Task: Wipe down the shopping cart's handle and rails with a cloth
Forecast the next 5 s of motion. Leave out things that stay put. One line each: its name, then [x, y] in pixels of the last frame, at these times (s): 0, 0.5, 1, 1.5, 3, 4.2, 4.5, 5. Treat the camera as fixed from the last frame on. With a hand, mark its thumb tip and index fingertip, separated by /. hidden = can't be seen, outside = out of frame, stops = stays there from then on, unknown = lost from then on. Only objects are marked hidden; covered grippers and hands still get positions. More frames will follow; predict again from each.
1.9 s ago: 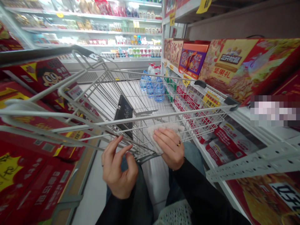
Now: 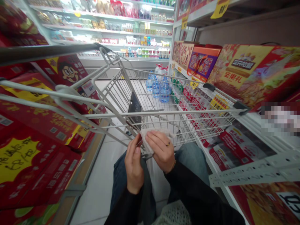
white cloth: [155, 138] [158, 138] [163, 141] [168, 141] [177, 136] [184, 137] [184, 129] [180, 130]
left hand: [137, 148]/[139, 136] [141, 148]/[140, 135] [143, 146]/[139, 135] [143, 146]/[139, 135] [151, 148]/[146, 140] [178, 145]/[173, 131] [179, 137]/[173, 126] [174, 138]/[166, 127]
right hand: [156, 145]/[145, 137] [160, 143]/[149, 136] [167, 146]/[156, 139] [170, 146]/[160, 139] [180, 140]/[173, 134] [189, 140]/[182, 132] [189, 134]/[185, 126] [184, 136]/[180, 128]

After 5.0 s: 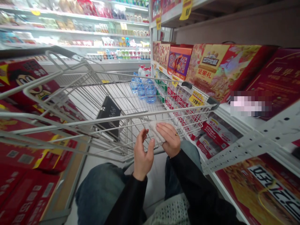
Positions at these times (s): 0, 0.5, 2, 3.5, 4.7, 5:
white cloth: [157, 131] [154, 136] [160, 143] [161, 144] [169, 136] [168, 142]
metal wire shopping cart: [125, 115] [121, 117] stops
left hand: [152, 140]/[146, 130] [146, 143]/[140, 132] [145, 149]/[136, 138] [141, 148]/[128, 138] [135, 152]/[123, 141] [135, 152]/[123, 140]
right hand: [163, 135]/[156, 129] [161, 140]/[151, 133] [165, 147]/[156, 141] [164, 147]/[154, 141] [171, 143]/[162, 136] [171, 146]/[162, 140]

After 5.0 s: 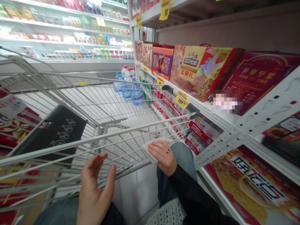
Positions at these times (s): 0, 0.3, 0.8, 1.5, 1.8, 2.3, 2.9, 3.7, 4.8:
white cloth: [154, 149] [159, 139] [161, 139] [162, 145] [165, 137] [171, 135] [170, 137] [174, 132] [181, 128]
metal wire shopping cart: [96, 130] [97, 129] [97, 130] [96, 130] [96, 131] [96, 131] [97, 130] [99, 126] [106, 124]
left hand: [116, 168]/[100, 156] [115, 169]/[98, 156] [114, 169]/[98, 156] [115, 168]/[98, 156] [115, 168]/[99, 156] [113, 167]/[98, 156] [111, 167]/[96, 156] [150, 154]/[138, 141] [150, 151]/[142, 140]
right hand: [158, 153]/[147, 149] [163, 146]/[155, 140] [166, 144]/[157, 139] [167, 147]/[160, 142] [169, 141]/[164, 135] [174, 140]/[167, 134] [172, 140]/[169, 135] [175, 136]/[173, 130] [178, 132]/[179, 126]

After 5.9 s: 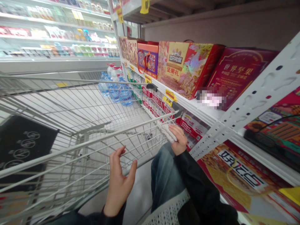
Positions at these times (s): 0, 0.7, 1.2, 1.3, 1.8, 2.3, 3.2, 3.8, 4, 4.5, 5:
white cloth: [169, 132] [170, 134] [172, 133] [174, 128] [178, 127] [179, 127] [181, 126] [179, 127] [179, 133] [176, 127] [176, 128]
right hand: [168, 136]/[168, 129] [170, 136]/[168, 130] [172, 134]/[171, 129] [173, 132]/[173, 126] [176, 129]/[177, 123] [178, 128]/[179, 123] [179, 126]/[181, 122] [178, 126]/[179, 122] [180, 130]/[181, 126] [177, 128]/[177, 122] [176, 128]/[176, 122]

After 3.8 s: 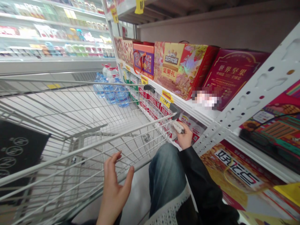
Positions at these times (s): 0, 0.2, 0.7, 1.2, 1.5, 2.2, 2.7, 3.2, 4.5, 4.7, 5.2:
white cloth: [177, 128] [177, 134] [173, 129] [173, 130] [172, 130] [170, 130] [168, 131] [164, 132] [166, 133] [149, 143] [161, 135]
right hand: [175, 127]/[176, 123] [178, 131]/[178, 127] [174, 130]/[174, 123] [173, 130]/[173, 124] [172, 130]/[171, 124] [171, 131]/[169, 125] [167, 132]/[168, 126] [162, 135]/[163, 128] [164, 133]/[165, 128] [150, 142]/[149, 136] [162, 134]/[163, 128]

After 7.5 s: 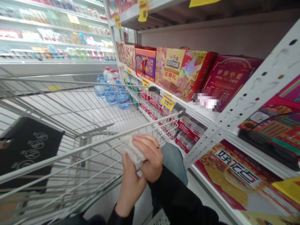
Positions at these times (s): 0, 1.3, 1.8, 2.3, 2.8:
white cloth: [133, 150] [144, 137] [121, 153] [112, 161] [134, 146]
left hand: [146, 163]/[135, 147] [123, 165]/[103, 156] [127, 168]/[110, 157] [125, 171]/[114, 160] [125, 170]/[118, 164]
right hand: [139, 150]/[134, 141] [146, 138]/[141, 130] [126, 154]/[119, 143] [120, 160]/[112, 149] [136, 147]/[131, 139]

